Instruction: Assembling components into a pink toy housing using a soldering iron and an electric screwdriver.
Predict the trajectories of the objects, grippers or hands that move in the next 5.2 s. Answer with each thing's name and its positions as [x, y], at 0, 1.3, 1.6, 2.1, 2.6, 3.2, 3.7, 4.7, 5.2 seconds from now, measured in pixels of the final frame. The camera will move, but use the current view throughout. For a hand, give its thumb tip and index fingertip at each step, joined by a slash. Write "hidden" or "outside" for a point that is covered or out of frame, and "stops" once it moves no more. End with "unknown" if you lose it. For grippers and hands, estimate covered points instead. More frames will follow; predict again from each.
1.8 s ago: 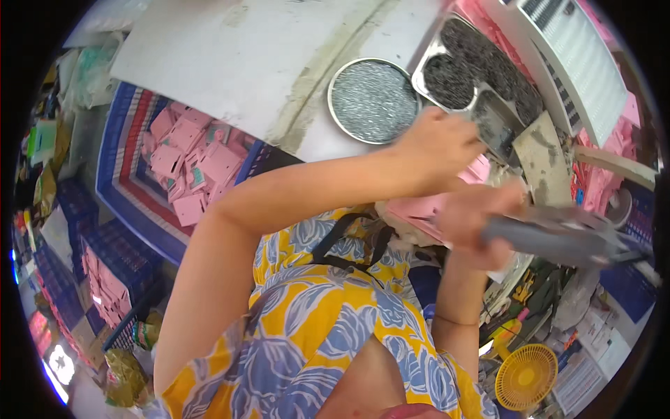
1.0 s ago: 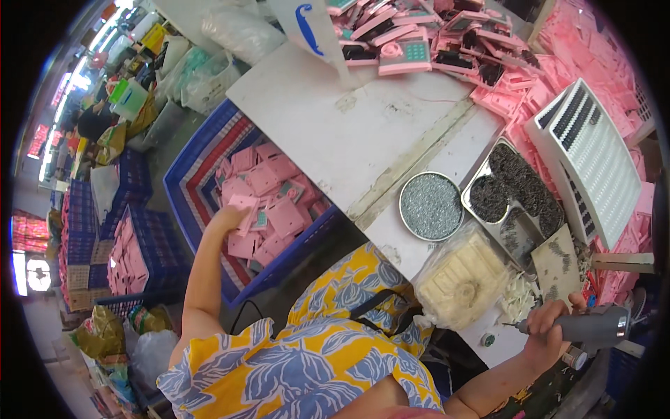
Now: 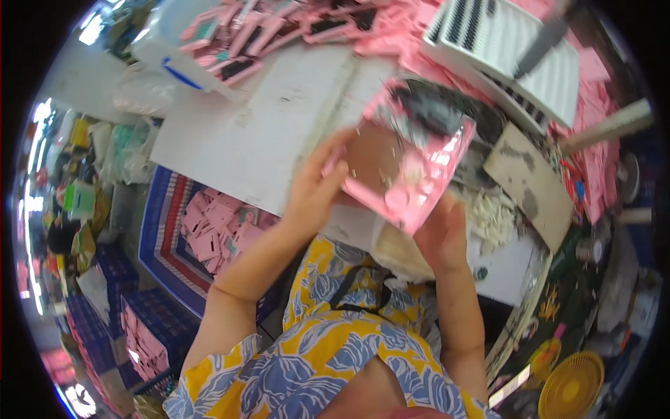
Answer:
open pink toy housing with circuit board: [402, 155] [425, 222] stops
left hand: [346, 164]/[346, 132] [433, 254]/[432, 248] [420, 265]/[443, 253] [398, 286]/[416, 280] [367, 258]/[359, 254] [380, 266]/[383, 254] [380, 270]/[386, 260] [378, 265]/[381, 254] [379, 266]/[382, 255]
right hand: [453, 199]/[421, 168] [474, 245]/[473, 245] [433, 298]/[437, 296] [417, 285]/[422, 265] [396, 276]/[398, 256] [429, 258]/[433, 251] [506, 21]/[508, 16] [442, 258]/[449, 248] [427, 262]/[435, 259]

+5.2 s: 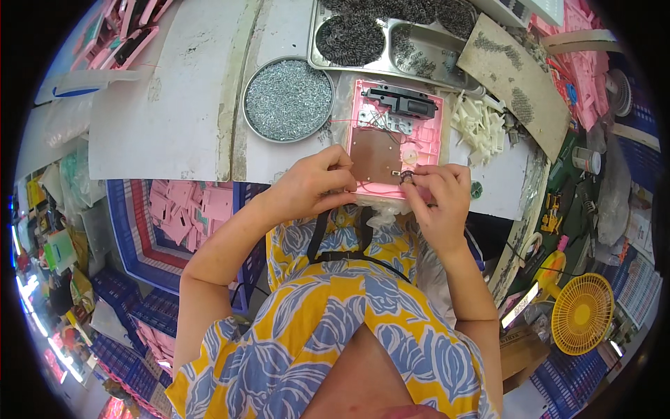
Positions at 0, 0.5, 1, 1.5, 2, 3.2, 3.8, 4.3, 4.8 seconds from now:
translucent white plastic latch: hidden hidden [511, 149] [456, 189] [436, 209] [456, 159] [423, 155] [427, 158] [431, 160]
left hand: [351, 203]/[350, 189] [343, 207]/[348, 191] [456, 53]/[439, 52] [396, 175]/[410, 173] [403, 202]/[408, 215] [401, 180]/[411, 168] [389, 184]/[396, 172] [378, 185]/[393, 173] [397, 187]/[407, 169]
right hand: [408, 187]/[417, 182] [479, 163]/[490, 165] [501, 161]/[505, 164] [446, 205]/[456, 183] [436, 219]/[443, 199] [459, 170]/[466, 154] [430, 168]/[434, 154] [422, 175]/[422, 158] [509, 147]/[515, 148]

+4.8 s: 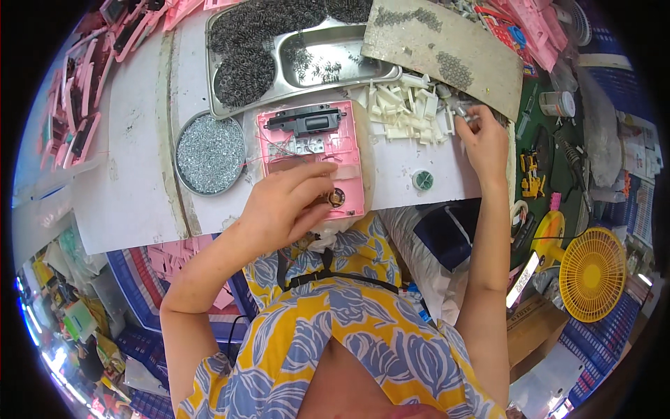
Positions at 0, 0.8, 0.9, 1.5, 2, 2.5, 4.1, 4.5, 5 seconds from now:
small silver motor: [465, 115] [381, 165] [387, 166] [429, 173] [477, 156] [432, 178] [356, 222] [364, 193] [344, 141]
left hand: [328, 206]/[329, 187] [357, 153]/[357, 145] [363, 157]/[363, 149] [423, 172]/[420, 162] [434, 26]/[441, 22] [444, 92]/[446, 87] [348, 226]/[335, 219] [317, 201]/[306, 194] [283, 170]/[278, 162]
right hand: [459, 119]/[468, 117] [396, 178]/[390, 166] [391, 170]/[385, 158] [426, 187]/[429, 163] [479, 176]/[467, 135] [433, 193]/[430, 169] [359, 230]/[365, 215] [365, 199]/[365, 183] [353, 151]/[354, 133]

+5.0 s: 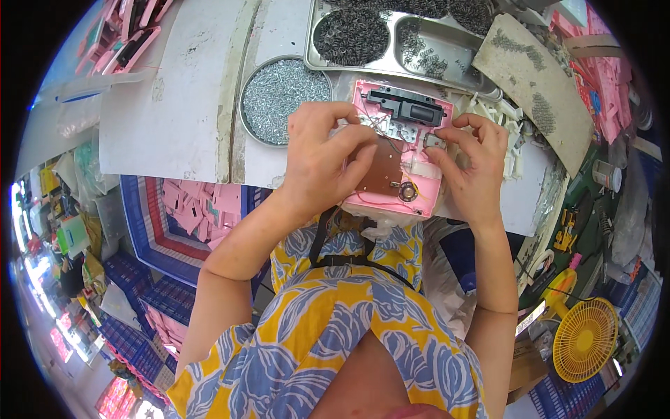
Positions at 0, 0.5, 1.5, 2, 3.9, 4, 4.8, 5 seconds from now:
black soldering iron: hidden hidden hidden hidden [478, 222] [478, 222] [490, 222] [495, 220]
left hand: [365, 146]/[367, 136] [376, 121]/[376, 104] [416, 148]/[418, 147] [396, 137]/[397, 132] [422, 149]/[419, 145] stops
right hand: [435, 153]/[442, 136] [410, 151]/[418, 133] [548, 252]/[550, 245] [595, 259]/[592, 260] [464, 218]/[480, 209] [465, 218]/[481, 209] [476, 216]/[493, 204] [482, 215]/[499, 202]

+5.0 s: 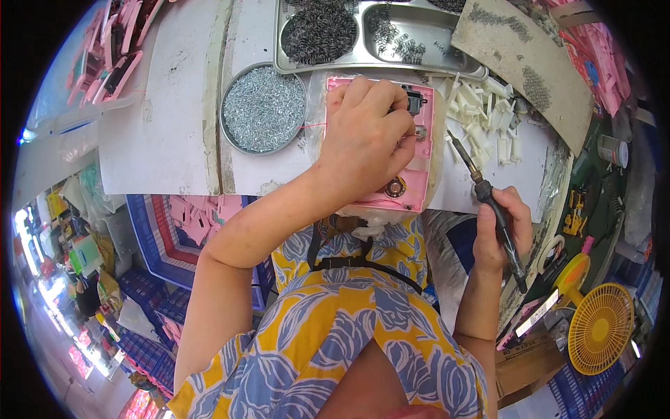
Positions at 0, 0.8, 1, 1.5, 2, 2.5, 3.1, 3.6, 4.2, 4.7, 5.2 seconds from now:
black soldering iron: [492, 209] [487, 206] [484, 204] [478, 204] [464, 207] [482, 203] [493, 202] [465, 151] [487, 171] [463, 183] [460, 181]
left hand: [405, 139]/[403, 135] [413, 135]/[407, 130] [415, 132]/[409, 127] [413, 132]/[409, 127] [415, 133]/[408, 125] [415, 133]/[408, 126] [326, 144]/[322, 126] [388, 128]/[385, 124] [379, 125]/[370, 120] [375, 122]/[366, 115] unknown
right hand: [478, 204]/[495, 189] [470, 199]/[487, 186] [467, 198]/[483, 184] [457, 195]/[473, 181] [446, 196]/[461, 187] [466, 195]/[484, 185] [478, 191]/[494, 180] [435, 153]/[454, 109] [463, 159]/[481, 130] [442, 177]/[453, 159] [440, 174]/[451, 157]

